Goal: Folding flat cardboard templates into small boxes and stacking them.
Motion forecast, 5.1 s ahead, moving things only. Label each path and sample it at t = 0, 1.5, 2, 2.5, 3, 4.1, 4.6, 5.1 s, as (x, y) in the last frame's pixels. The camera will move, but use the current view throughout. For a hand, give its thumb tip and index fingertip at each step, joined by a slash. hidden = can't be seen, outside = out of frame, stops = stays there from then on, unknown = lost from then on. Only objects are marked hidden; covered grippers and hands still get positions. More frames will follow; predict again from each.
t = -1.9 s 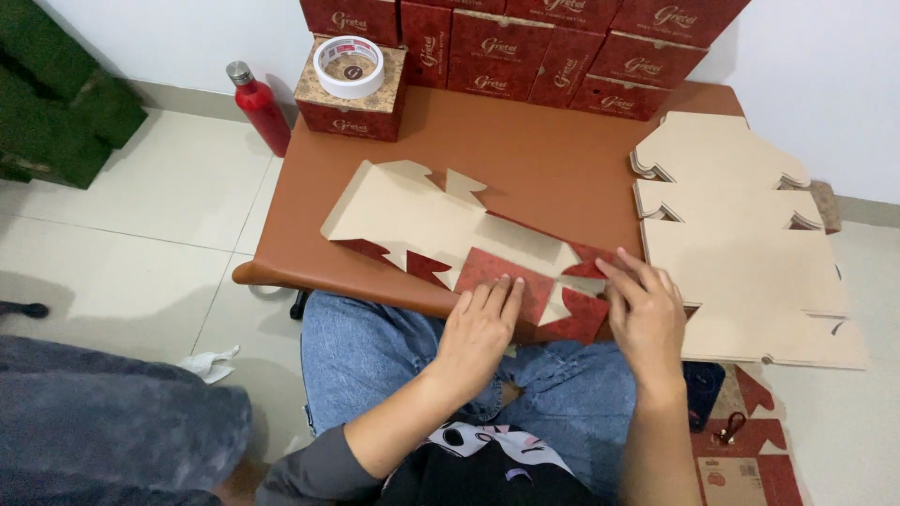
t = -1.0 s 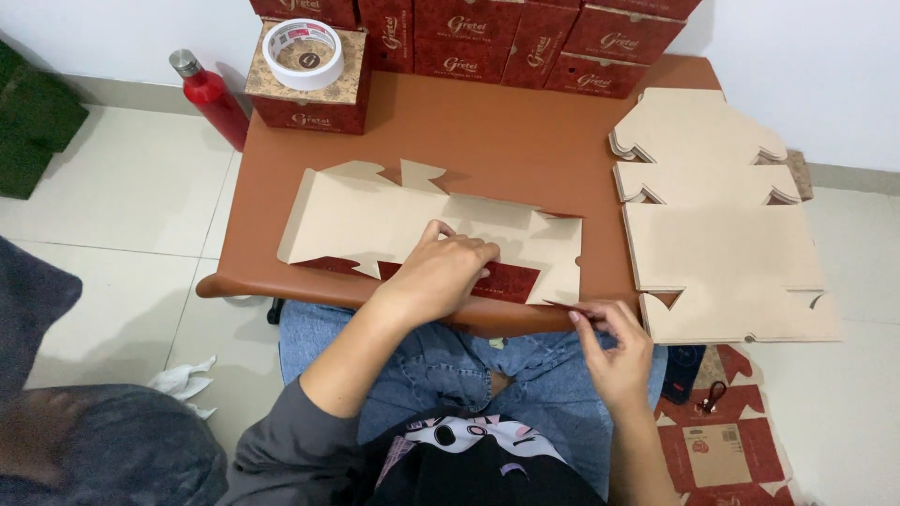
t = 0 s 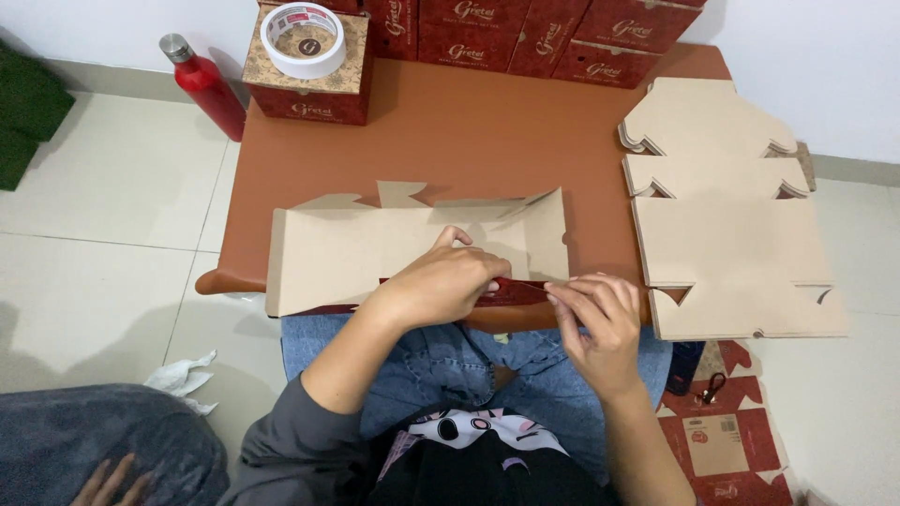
red and tan cardboard box: (422, 253) (513, 213) (502, 220) (500, 216) (496, 200) (490, 192) (483, 194) (483, 196)
left hand: (490, 284)/(497, 284) (413, 228)/(444, 212) (476, 317)/(480, 313) (464, 327)/(461, 326) (459, 293)/(456, 298) (455, 274)/(460, 263) (461, 267)/(460, 265) (464, 268)/(462, 266)
right hand: (553, 292)/(547, 286) (513, 332)/(492, 317) (564, 310)/(541, 285) (523, 279)/(522, 279) (503, 263)/(505, 267) (575, 239)/(562, 209) (526, 246)/(525, 239) (516, 247)/(512, 249)

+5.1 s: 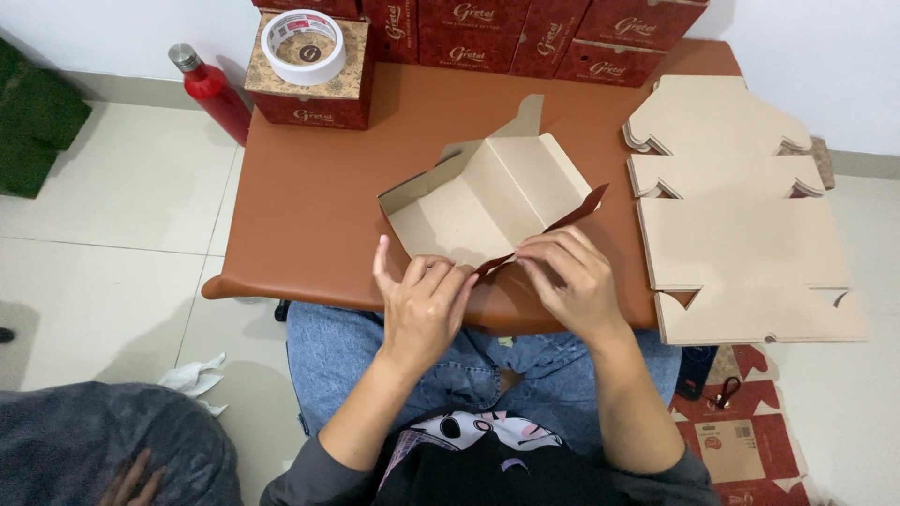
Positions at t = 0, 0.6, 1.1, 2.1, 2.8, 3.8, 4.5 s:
red and tan cardboard box: (489, 201) (493, 204) (494, 205) (502, 206) (492, 208) (476, 222) (484, 220)
left hand: (471, 273)/(469, 272) (478, 279)/(475, 278) (481, 284)/(481, 281) (490, 281)/(491, 276) (505, 302)/(505, 285) (444, 262)/(431, 261) (426, 256)/(434, 235)
right hand: (524, 252)/(519, 254) (520, 259)/(515, 267) (524, 261)/(520, 269) (521, 262)/(518, 272) (533, 278)/(514, 273) (506, 299)/(495, 284) (560, 282)/(572, 239)

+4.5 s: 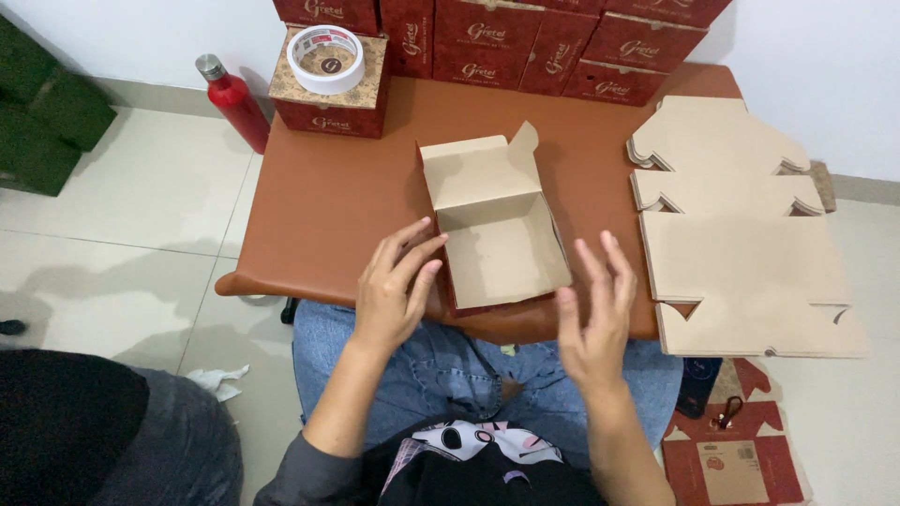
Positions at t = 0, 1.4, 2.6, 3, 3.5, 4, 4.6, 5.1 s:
red and tan cardboard box: (492, 225) (509, 249) (500, 243) (503, 245) (504, 233) outside outside outside
left hand: (436, 258)/(444, 238) (453, 258)/(458, 212) (459, 287)/(468, 272) (458, 286)/(469, 278) (448, 282)/(463, 260) (424, 44)/outside outside outside
right hand: (563, 286)/(576, 245) (557, 250)/(574, 207) (552, 290)/(547, 273) (555, 290)/(550, 274) (549, 289)/(553, 263) (538, 55)/outside outside outside

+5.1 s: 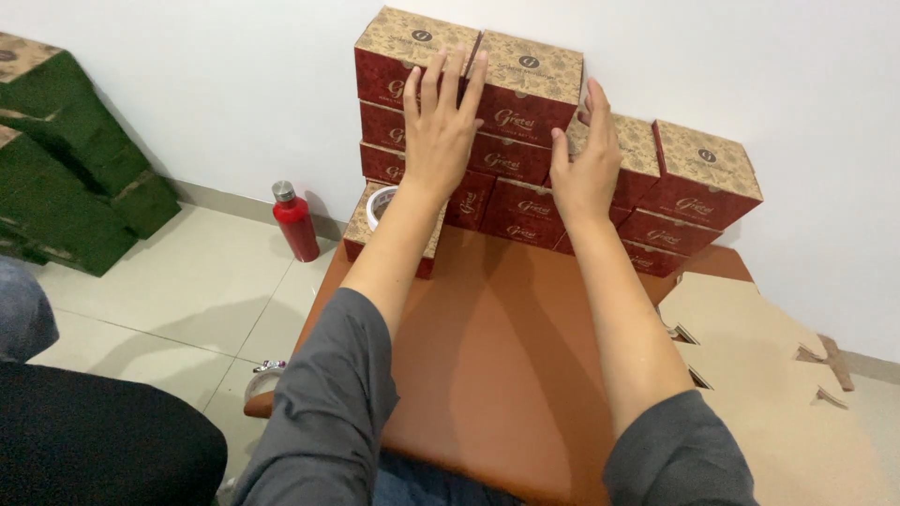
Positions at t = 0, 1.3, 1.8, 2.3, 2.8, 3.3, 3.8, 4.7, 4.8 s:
flat die-cut cardboard template: (759, 391) (759, 391) (763, 427) (767, 427) (754, 433) (720, 414) (810, 421) (532, 411) (534, 400)
left hand: (476, 115)/(481, 53) (515, 421)/(523, 399) outside outside outside (664, 484)/(676, 475) (710, 473)/(742, 469) (470, 482)/(484, 483) (468, 485)/(484, 475)
right hand: (559, 134)/(593, 81) outside/(647, 481) outside outside outside outside outside outside outside/(671, 491)

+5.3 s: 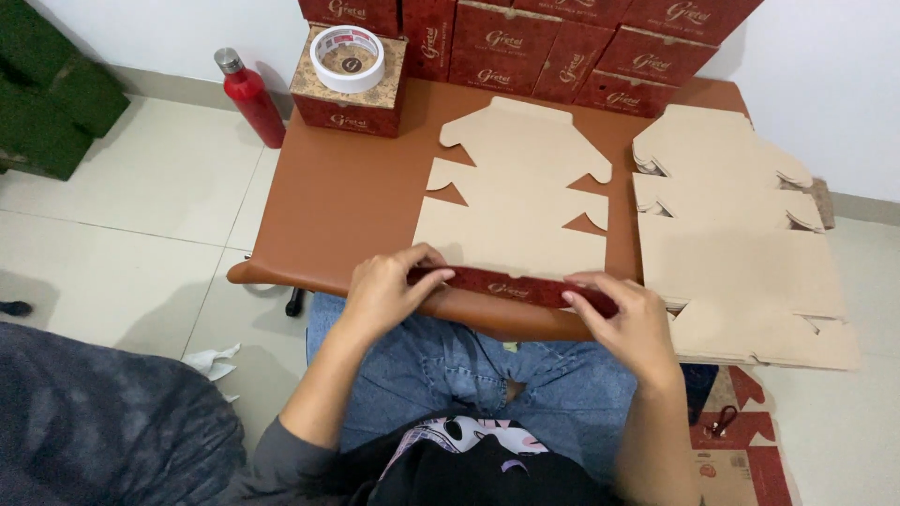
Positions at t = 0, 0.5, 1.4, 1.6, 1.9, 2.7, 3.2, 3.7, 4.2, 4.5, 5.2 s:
flat die-cut cardboard template: (517, 208) (507, 201) (487, 221) (485, 248) (495, 233) (482, 238) (498, 243) (509, 247) (503, 244) (493, 243) (494, 245)
left hand: (443, 276)/(439, 266) (436, 252)/(442, 238) (410, 316)/(428, 272) (406, 303)/(413, 296) (420, 245)/(397, 240) (405, 242)/(395, 214) (439, 233)/(416, 168) (408, 253)/(438, 243) (437, 235)/(424, 224) (438, 228)/(424, 212) (440, 229)/(427, 208)
right hand: (570, 295)/(568, 281) (501, 315)/(518, 270) (534, 335)/(536, 273) (579, 334)/(572, 308) (549, 273)/(609, 220) (407, 304)/(417, 247) (546, 259)/(582, 201) (584, 262)/(591, 256) (560, 255)/(584, 248) (537, 266)/(537, 231) (432, 303)/(449, 247)

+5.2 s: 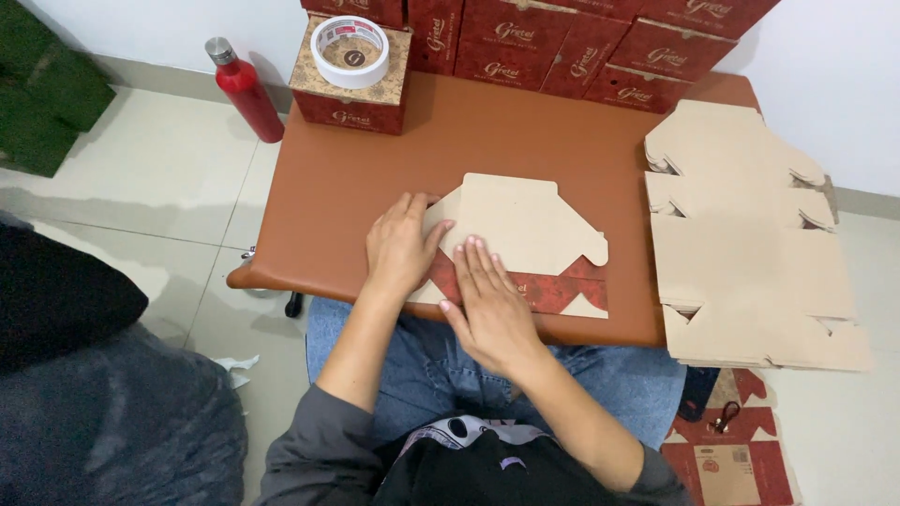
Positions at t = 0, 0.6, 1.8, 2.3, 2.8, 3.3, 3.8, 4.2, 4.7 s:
left hand: (448, 228)/(435, 206) (474, 209)/(486, 169) (474, 211)/(465, 203) (485, 239)/(502, 196) (483, 241)/(503, 197) (485, 240)/(502, 195) (456, 242)/(439, 198) (472, 265)/(463, 212) (486, 242)/(476, 194)
right hand: (442, 305)/(458, 247) (549, 220)/(554, 173) (575, 236)/(554, 195) (573, 254)/(606, 227) (525, 251)/(526, 218) (524, 273)/(533, 234) (519, 291)/(525, 250) stops

